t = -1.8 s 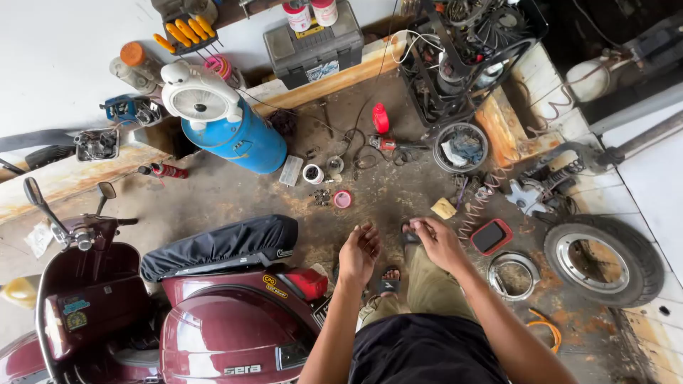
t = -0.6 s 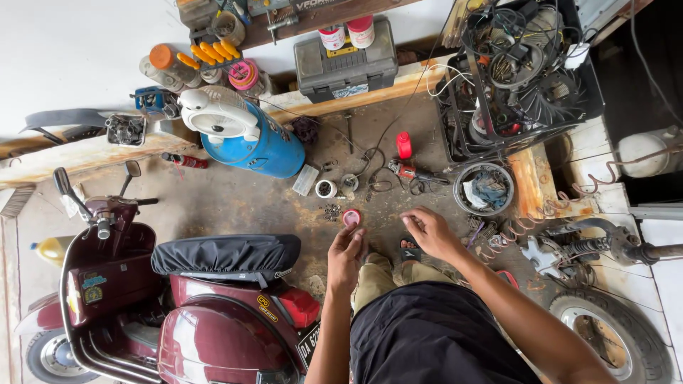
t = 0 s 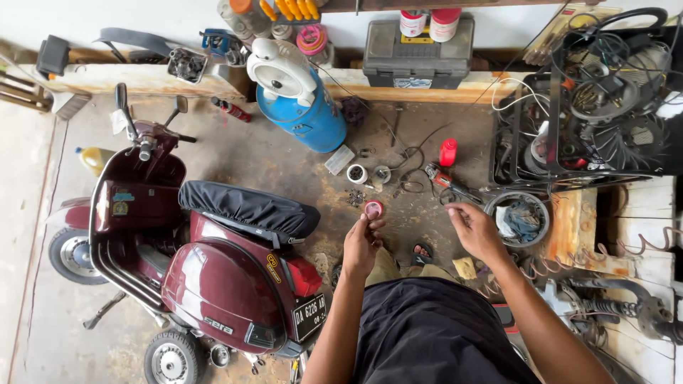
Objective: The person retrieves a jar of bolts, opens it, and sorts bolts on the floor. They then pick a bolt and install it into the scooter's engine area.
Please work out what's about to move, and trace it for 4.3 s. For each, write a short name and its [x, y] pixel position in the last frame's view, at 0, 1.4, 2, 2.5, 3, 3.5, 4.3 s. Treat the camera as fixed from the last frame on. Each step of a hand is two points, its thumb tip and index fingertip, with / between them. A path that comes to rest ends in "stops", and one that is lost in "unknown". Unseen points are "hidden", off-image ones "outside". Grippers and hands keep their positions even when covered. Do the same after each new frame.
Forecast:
left hand: [363, 214]/[375, 214] [317, 96]/[326, 98] [314, 91]/[321, 91] [321, 88]/[329, 90] [321, 89]/[328, 91] [318, 85]/[325, 88] [330, 72]/[342, 89]
right hand: [450, 215]/[444, 211] [330, 90]/[326, 90] [326, 83]/[323, 83] [346, 95]/[344, 97] [348, 98]/[345, 100] [344, 97]/[342, 99] [353, 106]/[356, 101]

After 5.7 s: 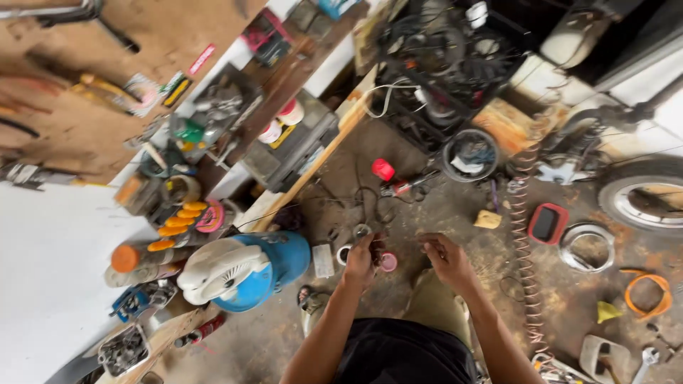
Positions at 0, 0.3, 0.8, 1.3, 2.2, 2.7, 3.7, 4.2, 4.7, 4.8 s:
left hand: [371, 232]/[381, 237] [384, 217]/[394, 221] [372, 206]/[385, 208] [367, 233]/[377, 231] [366, 246]/[377, 241] [349, 248]/[362, 244] [382, 249]/[391, 246] [379, 260]/[388, 257] [374, 273]/[381, 268] [375, 273]/[380, 270]
right hand: [428, 244]/[420, 236] [445, 241]/[439, 233] [457, 257]/[449, 246] [447, 270]/[441, 261] [446, 272]/[436, 264] [438, 256]/[429, 250] [511, 259]/[503, 253] [503, 274]/[494, 266] [476, 288]/[469, 281] [474, 289]/[468, 281]

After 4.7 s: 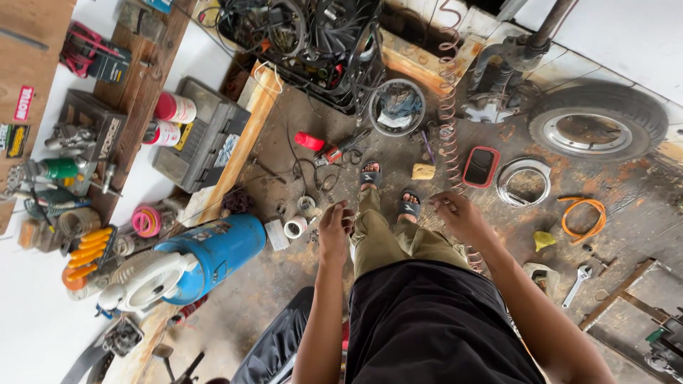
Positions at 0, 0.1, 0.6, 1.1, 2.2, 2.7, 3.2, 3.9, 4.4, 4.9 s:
clear plastic jar of bolts: [58, 236] [58, 236] [58, 236] [58, 236] [58, 236] [58, 236] [58, 236] [58, 236] [58, 236] [98, 206]
orange jar lid: [74, 277] [74, 277] [74, 277] [74, 277] [74, 277] [74, 277] [74, 277] [74, 277] [74, 277] [89, 196]
left hand: [339, 207]/[347, 202] [340, 206]/[346, 204] [337, 222]/[338, 218] [331, 219]/[333, 214] [327, 248]/[332, 243] [368, 254]/[371, 250] [367, 287]/[372, 277] [248, 330]/[251, 317] [156, 280]/[163, 272] [181, 273]/[187, 265]
right hand: [438, 208]/[432, 202] [436, 208]/[432, 202] [431, 201]/[425, 195] [405, 179]/[400, 174] [360, 203]/[350, 194] [396, 214]/[389, 212] [391, 215]/[382, 218] [270, 205]/[263, 211] [120, 222]/[123, 211] [157, 197]/[157, 181]

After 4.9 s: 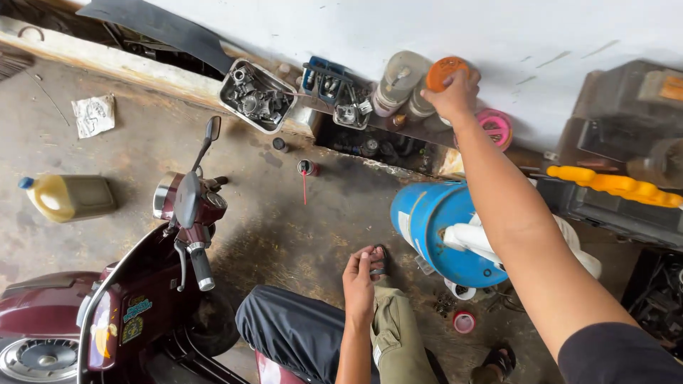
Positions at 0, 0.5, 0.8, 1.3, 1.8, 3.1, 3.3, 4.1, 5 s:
clear plastic jar of bolts: [429, 95] [430, 102] [422, 124] outside outside outside outside outside outside
orange jar lid: [447, 75] [446, 86] [439, 120] outside outside outside outside outside outside
left hand: [364, 255]/[373, 250] [363, 255]/[372, 249] [368, 262]/[366, 252] outside outside outside outside outside outside
right hand: [424, 91]/[450, 82] [430, 101]/[464, 83] [424, 134]/[451, 115] outside outside outside outside outside outside

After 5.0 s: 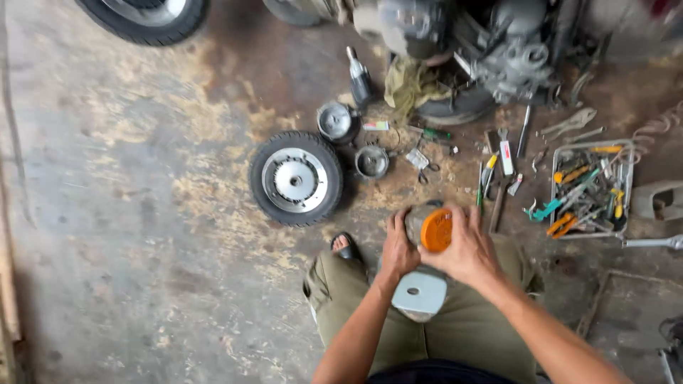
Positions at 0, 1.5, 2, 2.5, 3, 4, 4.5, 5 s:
clear plastic jar of bolts: [423, 225] [424, 218] [427, 223] [429, 219] [429, 223] [427, 220] [428, 217] [429, 212]
orange jar lid: [439, 230] [452, 204] [458, 200] [469, 210] [460, 221] [467, 201] [453, 182] [449, 204]
left hand: [422, 248]/[410, 203] [431, 220]/[410, 188] [433, 222]/[414, 194] [435, 218]/[415, 193] [435, 219]/[415, 196] [436, 218]/[412, 195] [437, 219]/[414, 193] [434, 216]/[415, 190]
right hand: [422, 254]/[449, 207] [457, 217]/[446, 182] [463, 210]/[457, 177] [469, 215]/[460, 201] [457, 221]/[455, 214] [456, 200]/[471, 184] [443, 191]/[453, 188] [452, 200]/[451, 202]

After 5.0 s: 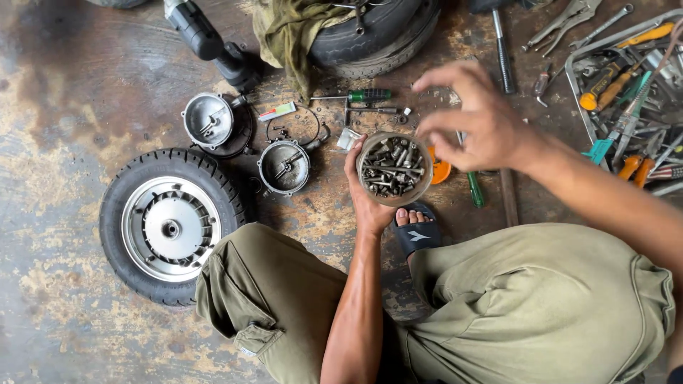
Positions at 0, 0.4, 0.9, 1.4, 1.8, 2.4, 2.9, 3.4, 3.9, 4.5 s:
clear plastic jar of bolts: [394, 169] [383, 173] [390, 164] [391, 167] [391, 171] [397, 168] [430, 118] [440, 112] [490, 96] [490, 96]
steel bolt: hidden hidden [417, 154] [443, 155] [441, 116] [441, 137] [473, 123] [511, 106] [561, 84] [634, 52]
left hand: [415, 188]/[361, 145] [416, 184]/[362, 142] [412, 179]/[357, 140] [413, 182]/[358, 141] [418, 187]/[359, 143] [425, 181]/[366, 141] [436, 151]/[403, 112] [445, 144]/[417, 104] [401, 108]/[407, 85] [636, 61]/outside
right hand: [433, 132]/[432, 136] [391, 183]/[403, 181] [433, 154]/[428, 147] [449, 164]/[431, 156] [446, 137]/[427, 106] [424, 147]/[421, 135] [448, 104]/[448, 99] [459, 104]/[459, 105] [565, 92]/[555, 49] [616, 70]/outside

